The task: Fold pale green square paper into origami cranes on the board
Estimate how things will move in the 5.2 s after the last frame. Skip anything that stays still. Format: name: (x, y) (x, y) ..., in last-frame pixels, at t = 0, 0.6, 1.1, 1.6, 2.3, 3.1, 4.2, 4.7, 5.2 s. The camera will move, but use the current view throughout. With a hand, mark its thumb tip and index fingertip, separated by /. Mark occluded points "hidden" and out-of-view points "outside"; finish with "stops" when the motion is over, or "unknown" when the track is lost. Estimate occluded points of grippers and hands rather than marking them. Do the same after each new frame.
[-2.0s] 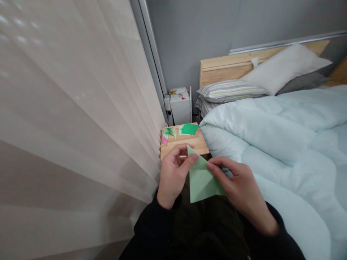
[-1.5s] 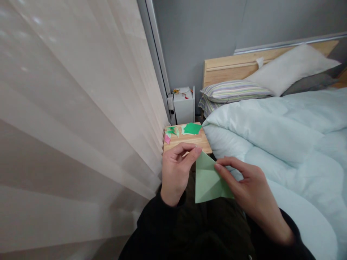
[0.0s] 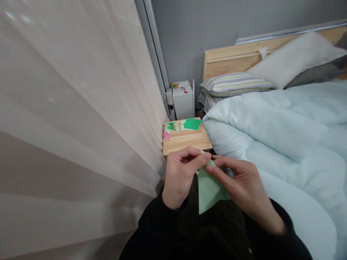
pale green origami paper: (210, 185) (209, 188) (209, 188) (206, 181) (205, 165) (197, 154) (199, 149) (203, 158) (206, 162)
left hand: (212, 155)/(208, 159) (209, 158)/(204, 162) (206, 154)/(203, 151) (206, 155)/(202, 162) (200, 148)/(205, 148) (192, 146)/(197, 142) (193, 149)/(191, 134) (202, 152)/(201, 143) (201, 148)/(198, 146)
right hand: (205, 166)/(205, 174) (203, 167)/(205, 178) (205, 167)/(207, 181) (204, 162)/(202, 170) (199, 169)/(205, 162) (200, 155)/(201, 158) (204, 162)/(196, 156) (208, 155)/(208, 159) (207, 155)/(214, 162)

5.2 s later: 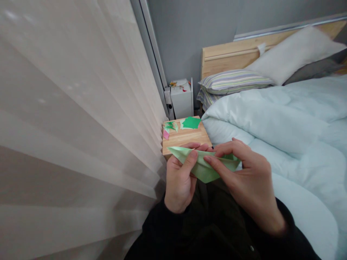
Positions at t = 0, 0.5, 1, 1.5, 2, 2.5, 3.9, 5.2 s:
pale green origami paper: (205, 162) (205, 164) (205, 165) (205, 165) (204, 168) (204, 173) (206, 170) (207, 184)
left hand: (199, 148)/(197, 145) (201, 149)/(197, 145) (199, 151)/(197, 151) (195, 151)/(194, 151) (193, 149)/(193, 150) (194, 151)/(195, 152) (187, 147)/(187, 148) (197, 151)/(198, 153)
right hand: (206, 155)/(214, 162) (208, 153)/(215, 154) (208, 156)/(208, 157) (207, 159)/(208, 164) (207, 159)/(209, 166) (206, 160)/(207, 168) (205, 164)/(208, 174) (199, 166)/(199, 172)

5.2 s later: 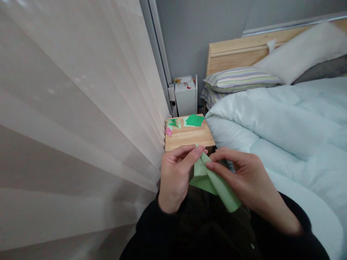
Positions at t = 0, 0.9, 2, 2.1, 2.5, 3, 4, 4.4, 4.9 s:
pale green origami paper: (214, 181) (214, 182) (209, 172) (208, 171) (209, 169) (211, 174) (212, 177) (213, 178) (217, 179)
left hand: (204, 147)/(204, 149) (205, 149)/(201, 150) (204, 152)/(201, 151) (203, 151)/(199, 150) (203, 152)/(199, 151) (205, 155)/(201, 153) (186, 139)/(186, 145) (196, 147)/(194, 148) (203, 151)/(202, 151)
right hand: (205, 162)/(205, 168) (203, 165)/(204, 173) (206, 162)/(213, 168) (206, 162)/(214, 165) (207, 160)/(210, 171) (207, 161)/(209, 161) (210, 165)/(213, 173) (210, 163)/(213, 172) (206, 161)/(207, 170)

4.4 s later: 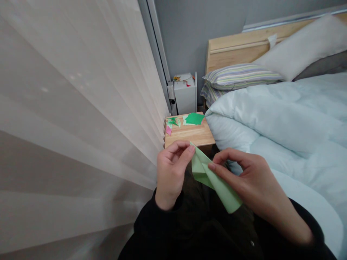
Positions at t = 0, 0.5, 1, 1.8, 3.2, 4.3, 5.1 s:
pale green origami paper: (213, 177) (217, 178) (217, 177) (215, 182) (213, 182) (213, 184) (209, 186)
left hand: (195, 146)/(194, 147) (202, 150)/(202, 150) (201, 149)/(198, 150) (202, 147)/(201, 149) (206, 153)/(200, 160) (200, 147)/(195, 149) (205, 154)/(200, 159)
right hand: (210, 162)/(213, 172) (206, 160)/(206, 169) (206, 162)/(207, 170) (205, 164)/(206, 173) (199, 165)/(203, 171) (200, 169)/(202, 175) (198, 168)/(202, 172)

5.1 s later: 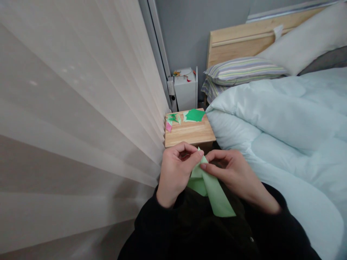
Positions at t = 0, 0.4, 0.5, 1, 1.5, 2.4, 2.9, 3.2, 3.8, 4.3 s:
pale green origami paper: (209, 185) (201, 182) (201, 181) (202, 153) (219, 156) (214, 166) (213, 161) (216, 164) (217, 164) (211, 169)
left hand: (205, 152)/(200, 157) (200, 147)/(192, 150) (203, 148)/(195, 152) (191, 142)/(187, 146) (207, 154)/(203, 136) (208, 153)/(203, 145) (197, 144)/(198, 140) (208, 162)/(198, 136) (210, 165)/(200, 134) (205, 158)/(204, 159)
right hand: (198, 166)/(202, 170) (196, 173)/(199, 179) (196, 173)/(198, 177) (212, 159)/(214, 158) (234, 153)/(230, 159) (228, 159)/(229, 149) (227, 159)/(227, 145) (227, 158)/(228, 144) (226, 154)/(222, 146) (224, 151)/(226, 141)

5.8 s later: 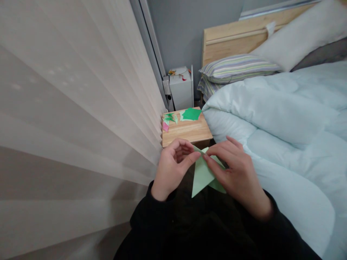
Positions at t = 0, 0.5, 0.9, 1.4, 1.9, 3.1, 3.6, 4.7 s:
pale green origami paper: (205, 172) (202, 162) (198, 157) (200, 157) (207, 153) (208, 162) stops
left hand: (200, 151)/(192, 148) (198, 151)/(187, 142) (192, 149)/(183, 140) (203, 158)/(198, 151) (195, 149)/(191, 141) (202, 158)/(200, 147) (200, 154)/(201, 148) (204, 157)/(203, 147)
right hand: (206, 157)/(205, 161) (201, 155)/(195, 154) (201, 154)/(202, 141) (210, 151)/(211, 152) (213, 154)/(216, 148) (220, 147)/(212, 151) (218, 149)/(212, 152) (211, 153)/(206, 145)

